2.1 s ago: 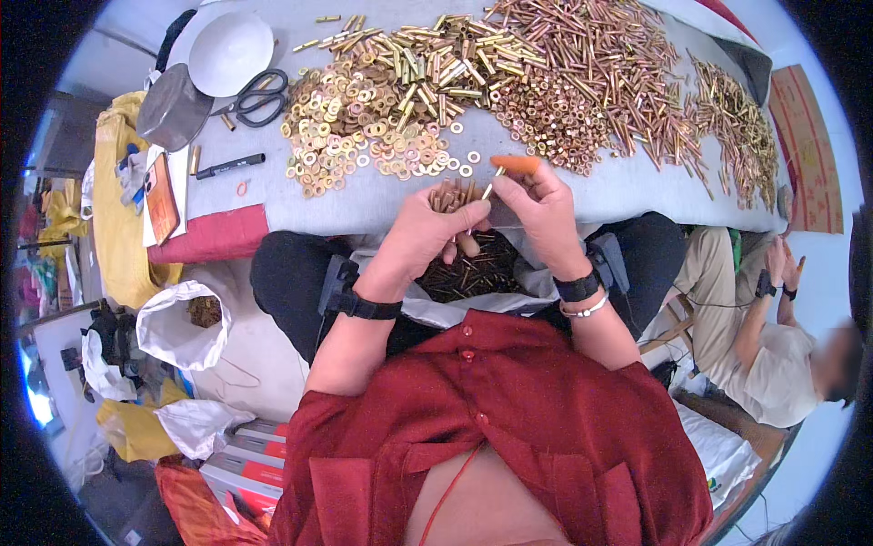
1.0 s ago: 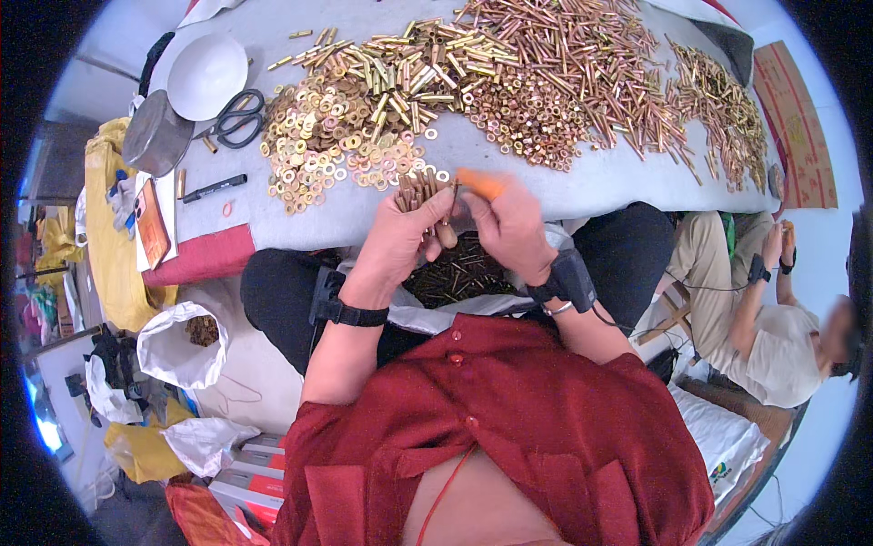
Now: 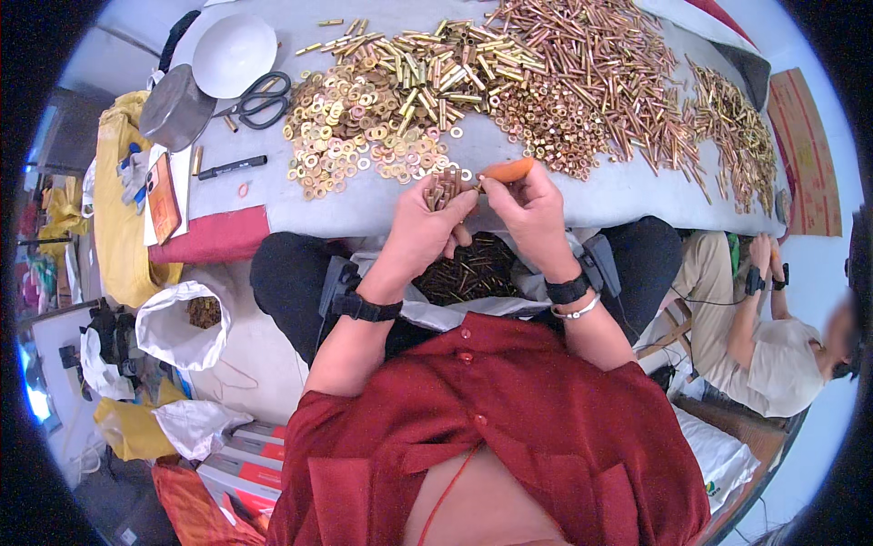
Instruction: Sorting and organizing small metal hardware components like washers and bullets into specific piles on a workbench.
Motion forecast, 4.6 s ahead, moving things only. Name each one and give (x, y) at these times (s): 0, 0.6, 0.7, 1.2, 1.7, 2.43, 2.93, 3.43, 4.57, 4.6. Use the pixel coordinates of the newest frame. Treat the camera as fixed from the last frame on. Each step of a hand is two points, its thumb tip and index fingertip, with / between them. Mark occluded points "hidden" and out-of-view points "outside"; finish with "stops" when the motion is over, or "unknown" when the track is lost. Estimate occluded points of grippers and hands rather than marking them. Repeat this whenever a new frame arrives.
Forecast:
bunch of metal bolts: (443, 190) (448, 194) (448, 194) (442, 197) (434, 197) (434, 189) (434, 194) (418, 181) (429, 180) (428, 181)
left hand: (475, 196)/(469, 193) (473, 197)/(469, 188) (480, 203)/(475, 196) (480, 199)/(473, 194) (475, 196)/(469, 196) (463, 195)/(464, 191) (468, 199)/(464, 201) (454, 183)/(451, 185) stops
right hand: (489, 183)/(491, 177) (498, 190)/(492, 176) (500, 190)/(493, 177) (500, 163)/(484, 154) (525, 143)/(495, 161) (495, 165)/(480, 153) (501, 174)/(478, 168) (474, 134)/(479, 128) (514, 158)/(523, 155) (510, 159)/(518, 155)

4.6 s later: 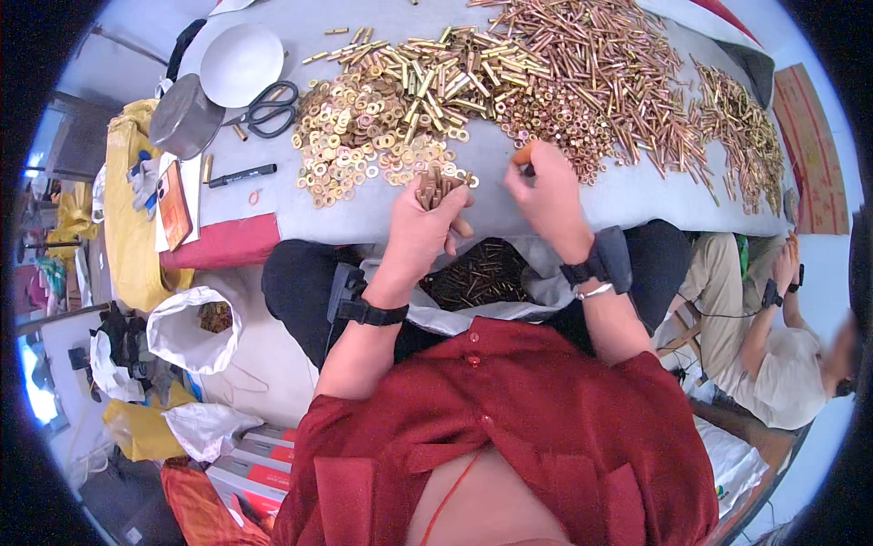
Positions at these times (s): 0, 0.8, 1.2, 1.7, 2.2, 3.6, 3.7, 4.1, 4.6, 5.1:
bunch of metal bolts: (435, 188) (460, 201) (448, 186) (418, 183) (417, 181) (440, 188) (436, 189) (434, 193) (444, 196) (448, 199)
left hand: (464, 190)/(459, 186) (486, 205)/(479, 197) (478, 187)/(471, 185) (447, 180)/(442, 175) (445, 178)/(437, 174) (470, 184)/(469, 182) (467, 184)/(468, 182) (469, 190)/(470, 187) (474, 198)/(474, 204) (474, 197)/(477, 192)
right hand: (516, 165)/(524, 162) (501, 183)/(507, 181) (487, 163)/(478, 167) (487, 149)/(486, 142) (470, 149)/(466, 136) (550, 156)/(489, 155) (535, 158)/(467, 159) (548, 146)/(511, 156) (487, 130)/(486, 110) (512, 180)/(494, 168)

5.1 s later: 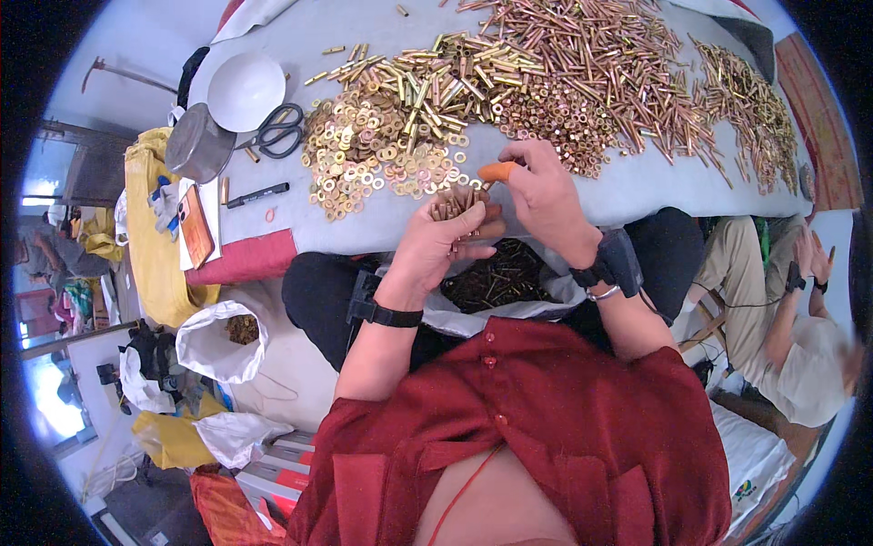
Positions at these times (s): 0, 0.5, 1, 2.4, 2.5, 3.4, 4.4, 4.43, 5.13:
bunch of metal bolts: (454, 203) (452, 205) (432, 197) (448, 198) (438, 200) (532, 207) (477, 223) (472, 223) hidden
small hex nut: hidden hidden hidden (487, 190) (477, 190) hidden (518, 203) (512, 204) hidden
left hand: (478, 200)/(483, 195) (480, 205)/(483, 206) (462, 194)/(465, 196) (472, 198)/(470, 191) (466, 197)/(466, 191) (544, 218)/(530, 204) (507, 214)/(511, 211) (505, 218)/(507, 214) (295, 395)/(305, 400)
right hand: (515, 180)/(496, 169) (518, 191)/(504, 179) (489, 181)/(490, 166) (496, 192)/(487, 178) (490, 194)/(482, 178) (573, 194)/(562, 186) (572, 177)/(518, 195) (580, 175)/(532, 197) (446, 258)/(394, 255)

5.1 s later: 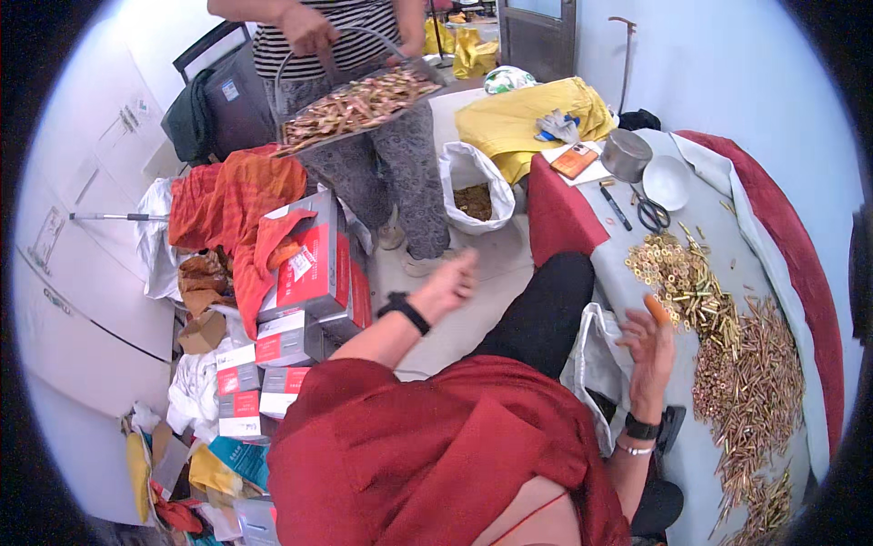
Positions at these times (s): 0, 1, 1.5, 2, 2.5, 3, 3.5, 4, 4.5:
bunch of metal bolts: hidden (562, 302) (581, 340) (582, 355) (576, 360) (583, 355) (574, 344) (594, 360) (624, 331)
left hand: (477, 253)/(472, 263) (576, 303)/(571, 308) (597, 348)/(585, 350) (595, 363)/(581, 366) (591, 366)/(579, 369) (598, 357)/(590, 360) (591, 338)/(597, 343) (615, 354)/(616, 359) (635, 373)/(644, 390)
right hand: (670, 324)/(648, 303) (718, 396)/(727, 404) (718, 442)/(720, 461) (719, 440)/(722, 452) (718, 439)/(722, 445) (717, 443)/(720, 448) (722, 459)/(730, 456) (670, 409)/(697, 400) (619, 361)/(651, 349)

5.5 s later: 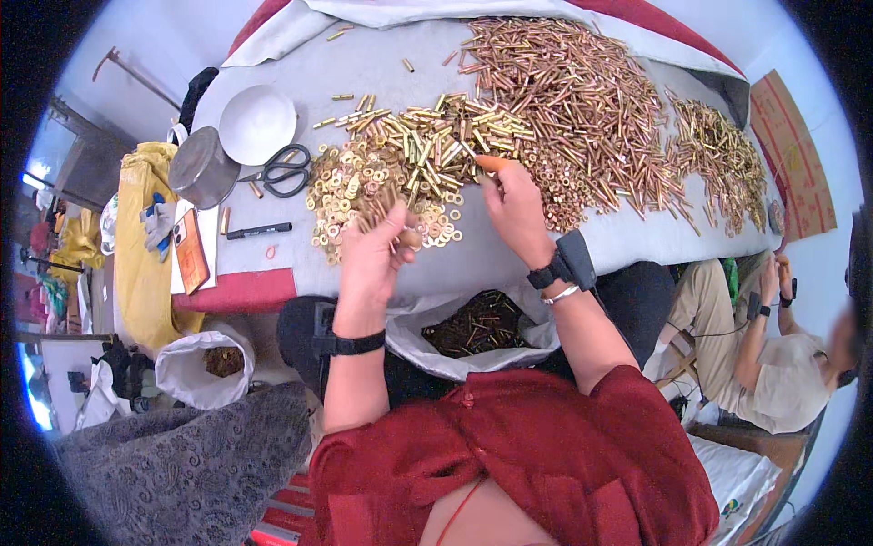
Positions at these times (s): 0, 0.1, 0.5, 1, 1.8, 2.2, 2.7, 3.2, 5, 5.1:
bunch of metal bolts: (378, 209) (394, 216) (416, 241) (435, 248) (429, 255) (418, 242) (434, 247) (433, 243) (443, 247) (446, 250)
brass sleeve: hidden hidden hidden (475, 218) (453, 246) (448, 232) hidden hidden hidden hidden
left hand: (400, 205)/(401, 206) (417, 215)/(418, 214) (436, 243)/(433, 237) (459, 247)/(455, 243) (452, 255)/(451, 257) (440, 242)/(441, 237) (453, 250)/(456, 248) (459, 243)/(454, 240) (472, 251)/(470, 250) (473, 252)/(471, 251)
right hand: (485, 181)/(486, 163) (481, 166)/(480, 148) (473, 173)/(463, 148) (483, 219)/(480, 197) (469, 238)/(464, 228) (458, 213)/(471, 206) (468, 248)/(469, 239) (500, 211)/(507, 203) (534, 216)/(485, 223) (543, 213)/(488, 221)

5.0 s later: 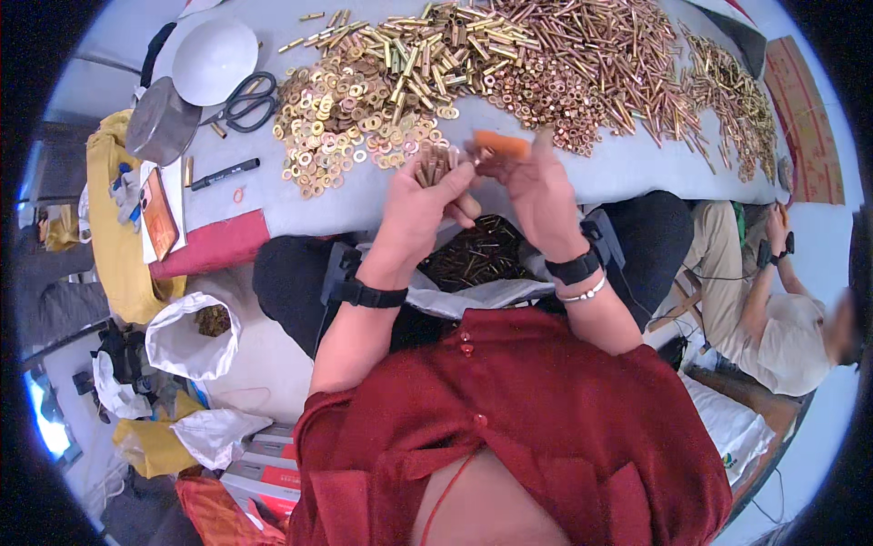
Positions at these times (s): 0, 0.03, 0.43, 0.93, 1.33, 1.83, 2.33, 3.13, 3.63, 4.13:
bunch of metal bolts: (435, 167) (438, 169) (421, 161) (471, 206) (460, 238) (470, 233) (480, 229) (529, 264) (459, 185) (464, 186)
brass sleeve: hidden hidden hidden hidden hidden (512, 104) (525, 144) (532, 149) (521, 150) (512, 167)
small hex nut: (482, 156) (490, 161) (459, 143) (511, 228) hidden hidden hidden hidden hidden hidden
left hand: (470, 170)/(466, 169) (471, 171)/(468, 170) (447, 156)/(450, 155) (497, 217)/(489, 218) (473, 267)/(468, 262) (536, 299)/(537, 292) (507, 252)/(499, 240) (540, 292)/(529, 282) (491, 187)/(490, 194) (496, 192)/(490, 193)
right hand: (543, 129)/(483, 137) (553, 127)/(487, 135) (557, 124)/(484, 126) (468, 107)/(461, 106) (388, 117)/(401, 90) (503, 117)/(503, 86) (525, 153)/(521, 123) (531, 154)/(533, 124) (532, 150)/(527, 126) (524, 163)/(517, 142)

